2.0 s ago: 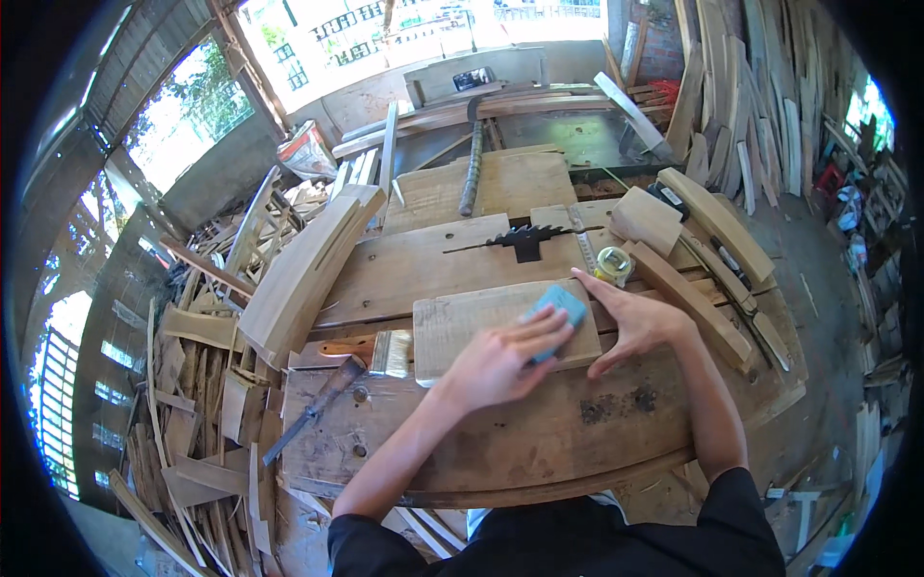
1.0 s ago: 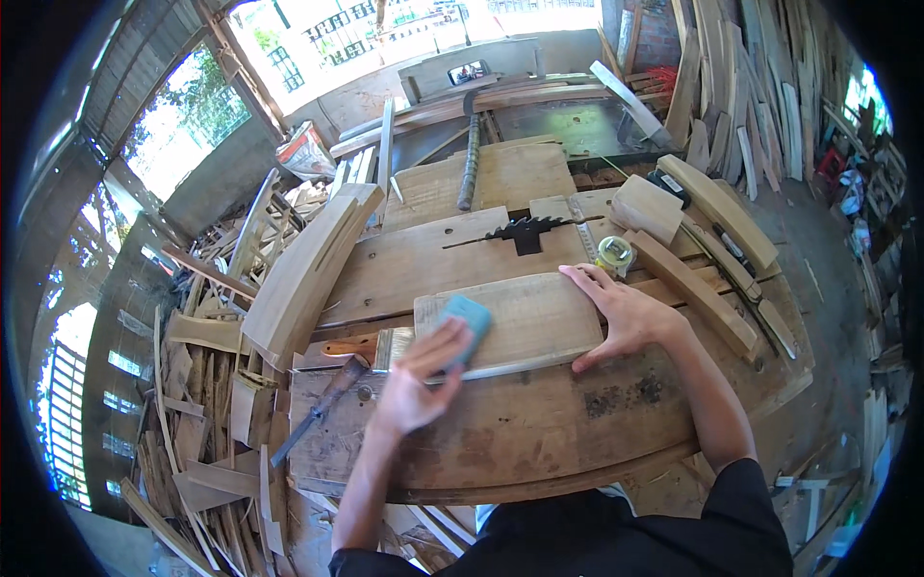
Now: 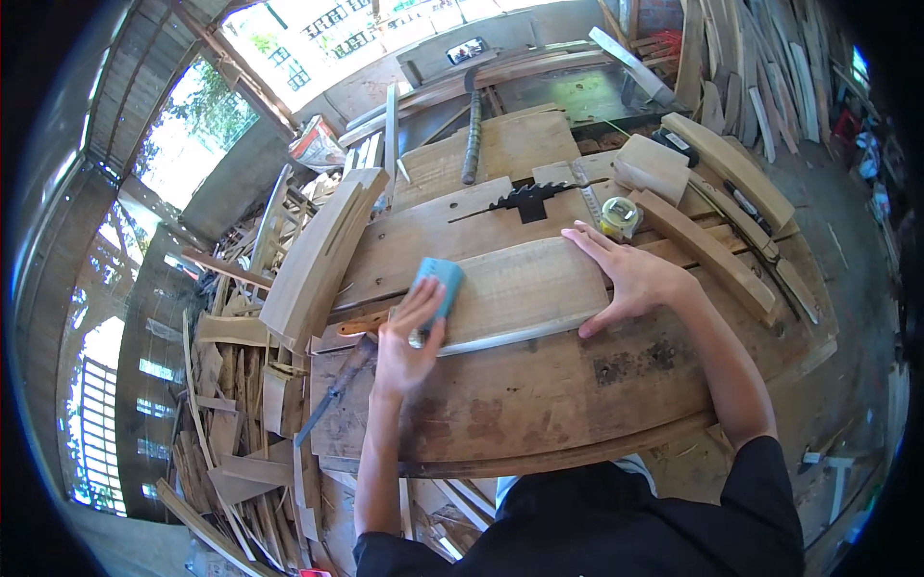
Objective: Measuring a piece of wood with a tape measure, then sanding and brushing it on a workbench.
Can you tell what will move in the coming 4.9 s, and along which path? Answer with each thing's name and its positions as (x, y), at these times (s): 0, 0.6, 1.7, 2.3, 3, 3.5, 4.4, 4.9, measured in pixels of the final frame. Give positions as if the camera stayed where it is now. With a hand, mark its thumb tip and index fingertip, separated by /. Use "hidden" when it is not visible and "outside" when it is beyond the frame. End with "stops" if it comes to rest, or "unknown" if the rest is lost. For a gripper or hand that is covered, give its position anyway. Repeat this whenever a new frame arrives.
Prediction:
blue sanding sponge: (435, 291) (512, 296) (517, 275) (437, 277) (478, 293) (542, 307) (570, 268) (487, 273)
left hand: (438, 324)/(444, 286) (492, 338)/(514, 302) (504, 319)/(527, 284) (442, 315)/(451, 280) (471, 331)/(484, 296) (527, 343)/(549, 308) (545, 300)/(575, 266) (483, 309)/(497, 279)
right hand: (586, 338)/(572, 228) (584, 338)/(569, 229) (599, 334)/(573, 226) (594, 334)/(569, 226) (607, 330)/(575, 227) (618, 328)/(576, 229) (608, 334)/(578, 227) (607, 335)/(576, 227)

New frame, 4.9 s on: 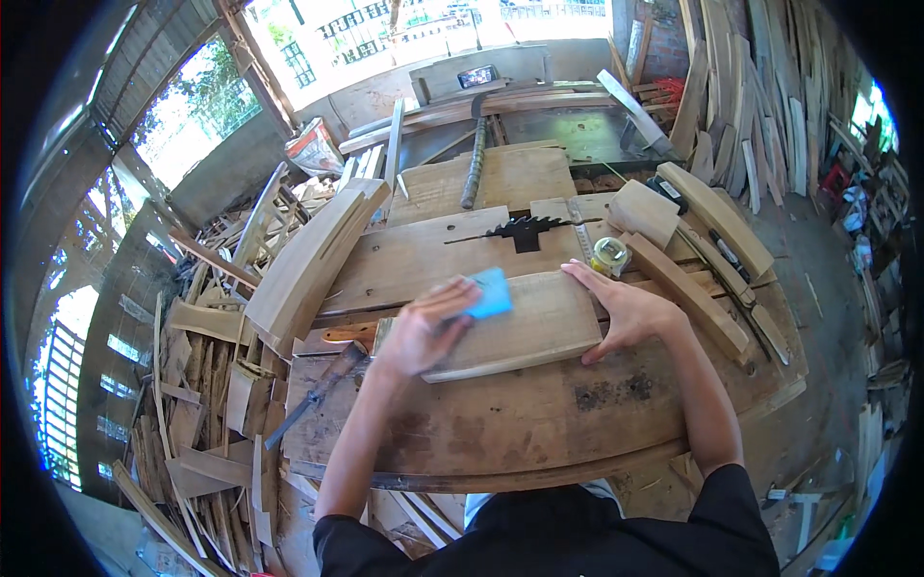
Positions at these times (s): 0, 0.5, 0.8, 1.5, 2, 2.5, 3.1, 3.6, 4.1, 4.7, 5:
blue sanding sponge: (482, 296) (522, 337) (521, 333) (575, 277) (570, 278) (562, 288) (576, 280) (590, 295) (576, 298) (496, 309) (502, 290)
left hand: (474, 329)/(491, 302) (497, 386)/(502, 324) (454, 401)/(440, 313) (456, 390)/(443, 292) (454, 390)/(441, 293) (452, 391)/(442, 294) (453, 390)/(442, 293) (452, 390)/(442, 293) (450, 389)/(438, 291) (460, 392)/(432, 286) (459, 399)/(423, 284)
right hand: (589, 365)/(569, 262) (543, 363)/(538, 266) (531, 364)/(507, 318) (561, 305)/(563, 273) (564, 301)/(558, 262) (559, 315)/(546, 275) (572, 311)/(555, 265) (587, 325)/(572, 289) (575, 320)/(557, 283) (502, 332)/(481, 296) (499, 329)/(480, 290)

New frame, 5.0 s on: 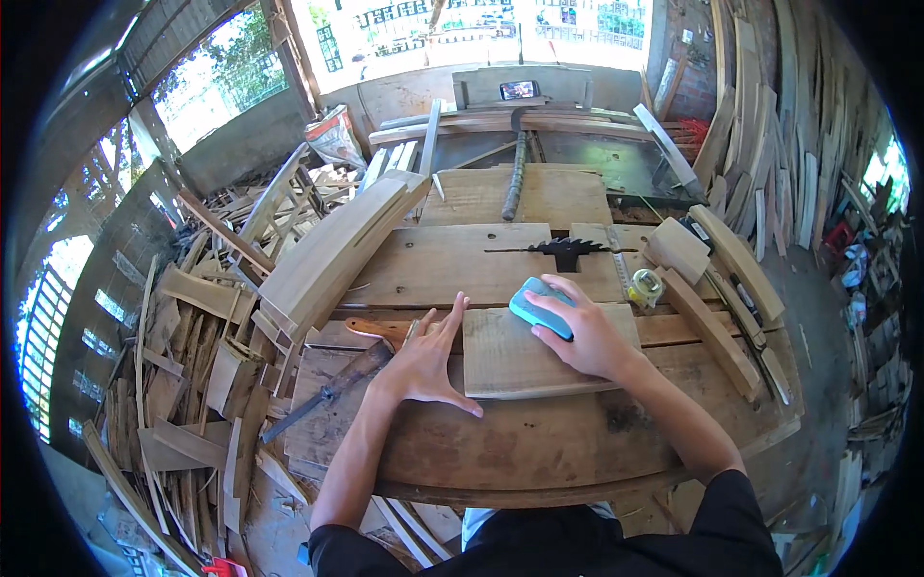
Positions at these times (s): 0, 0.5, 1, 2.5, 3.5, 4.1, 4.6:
blue sanding sponge: (543, 307) (491, 339) (481, 345) (543, 333) (567, 345) (599, 347) (587, 358)
right hand: (533, 346)/(520, 305) (497, 369)/(473, 331) (490, 364)/(466, 330) (548, 365)/(529, 328) (567, 368)/(569, 338) (590, 378)/(575, 326) (585, 385)/(583, 338)

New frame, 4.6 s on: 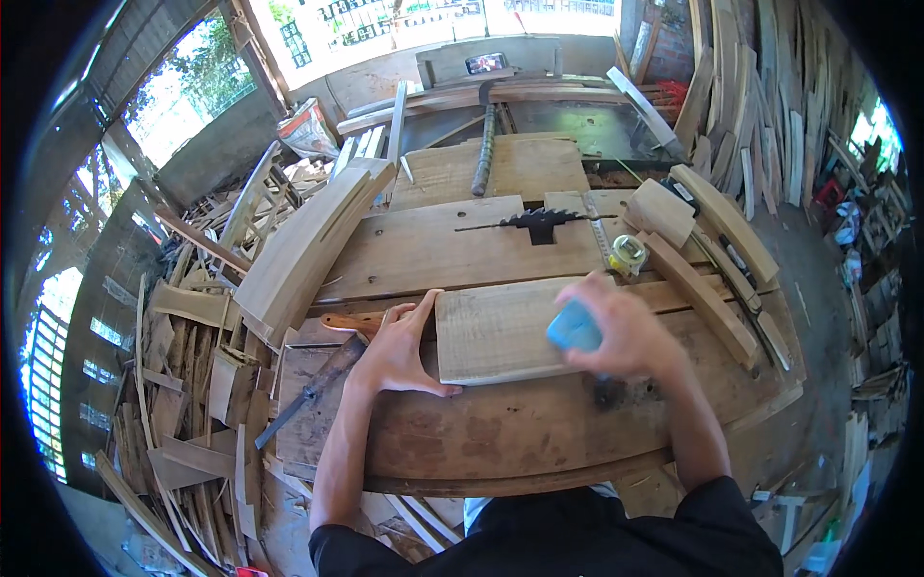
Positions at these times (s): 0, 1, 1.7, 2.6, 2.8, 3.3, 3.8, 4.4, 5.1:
blue sanding sponge: (576, 329) (523, 287) (538, 329) (529, 348) (567, 303) (561, 311) (539, 335) (530, 354) (543, 354)
right hand: (576, 358)/(570, 308) (515, 323)/(505, 282) (548, 348)/(528, 312) (543, 366)/(529, 331) (571, 335)/(557, 300) (569, 339)/(556, 304) (550, 355)/(538, 318) (540, 379)/(518, 341) (552, 378)/(538, 332)

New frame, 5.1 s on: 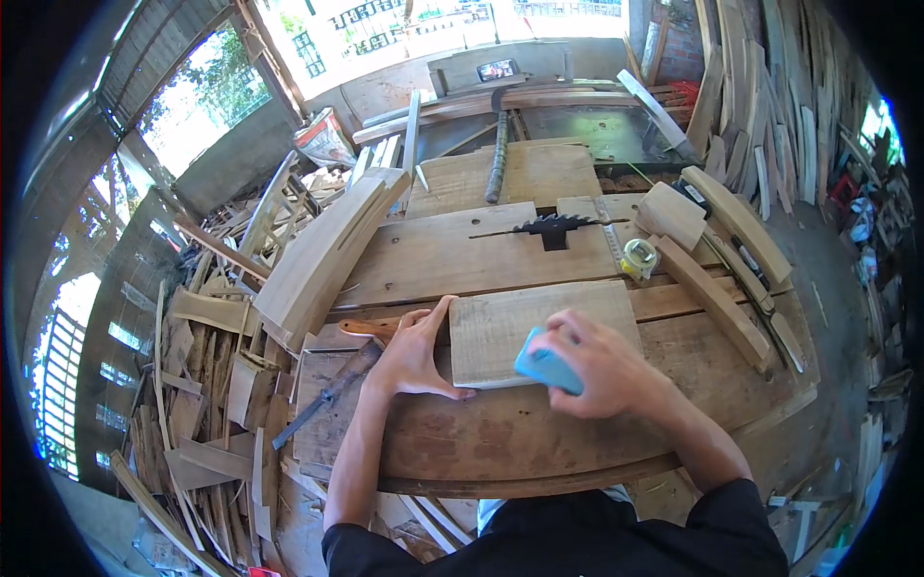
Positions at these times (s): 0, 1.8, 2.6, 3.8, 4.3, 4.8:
blue sanding sponge: (550, 362) (559, 286) (529, 346) (643, 273) (639, 281) (633, 288)
wooden-handled paintbrush: (378, 329) (378, 329) (378, 329) (378, 329) (399, 337) (408, 306)
left hand: (466, 395)/(447, 294) (470, 394)/(447, 293) (468, 394)/(446, 293) (467, 396)/(447, 292) (423, 348)/(417, 324) (414, 304)/(411, 303)
right hand: (559, 385)/(545, 340) (568, 325)/(558, 289) (539, 388)/(536, 351) (646, 296)/(654, 270) (622, 282)/(632, 274) (614, 283)/(615, 273)

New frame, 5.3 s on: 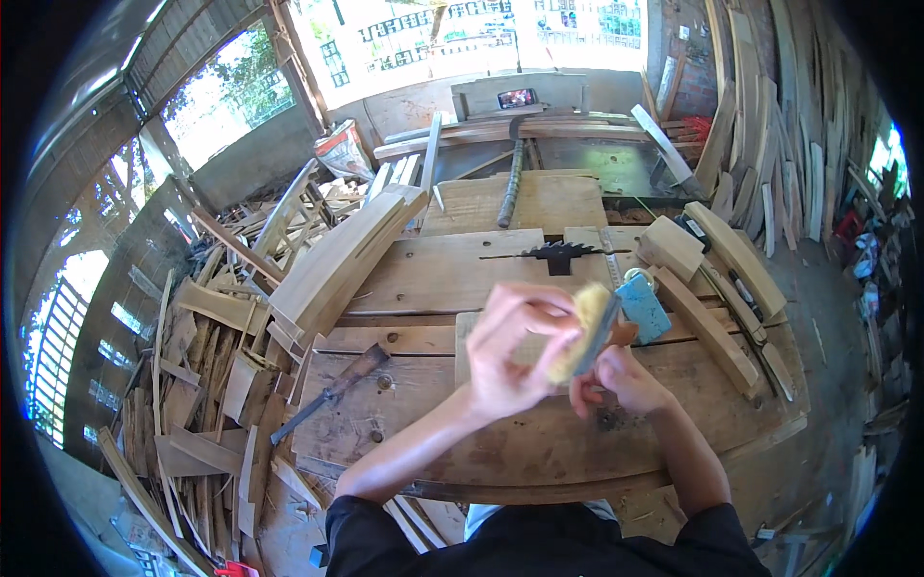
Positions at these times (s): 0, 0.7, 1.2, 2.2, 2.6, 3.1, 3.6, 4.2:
wooden-handled paintbrush: (599, 332) (562, 317) (497, 309) (604, 306) (599, 307) (609, 291) (509, 348) (482, 344)
left hand: (566, 330)/(554, 327) (476, 410)/(476, 303) (475, 405)/(467, 312) stops
right hand: (587, 364)/(553, 349) (564, 321)/(571, 307) (495, 325)/(498, 314) (599, 311)/(597, 307) (594, 318)/(593, 305) (601, 301)/(598, 292) (505, 365)/(507, 356) (487, 359)/(492, 348)

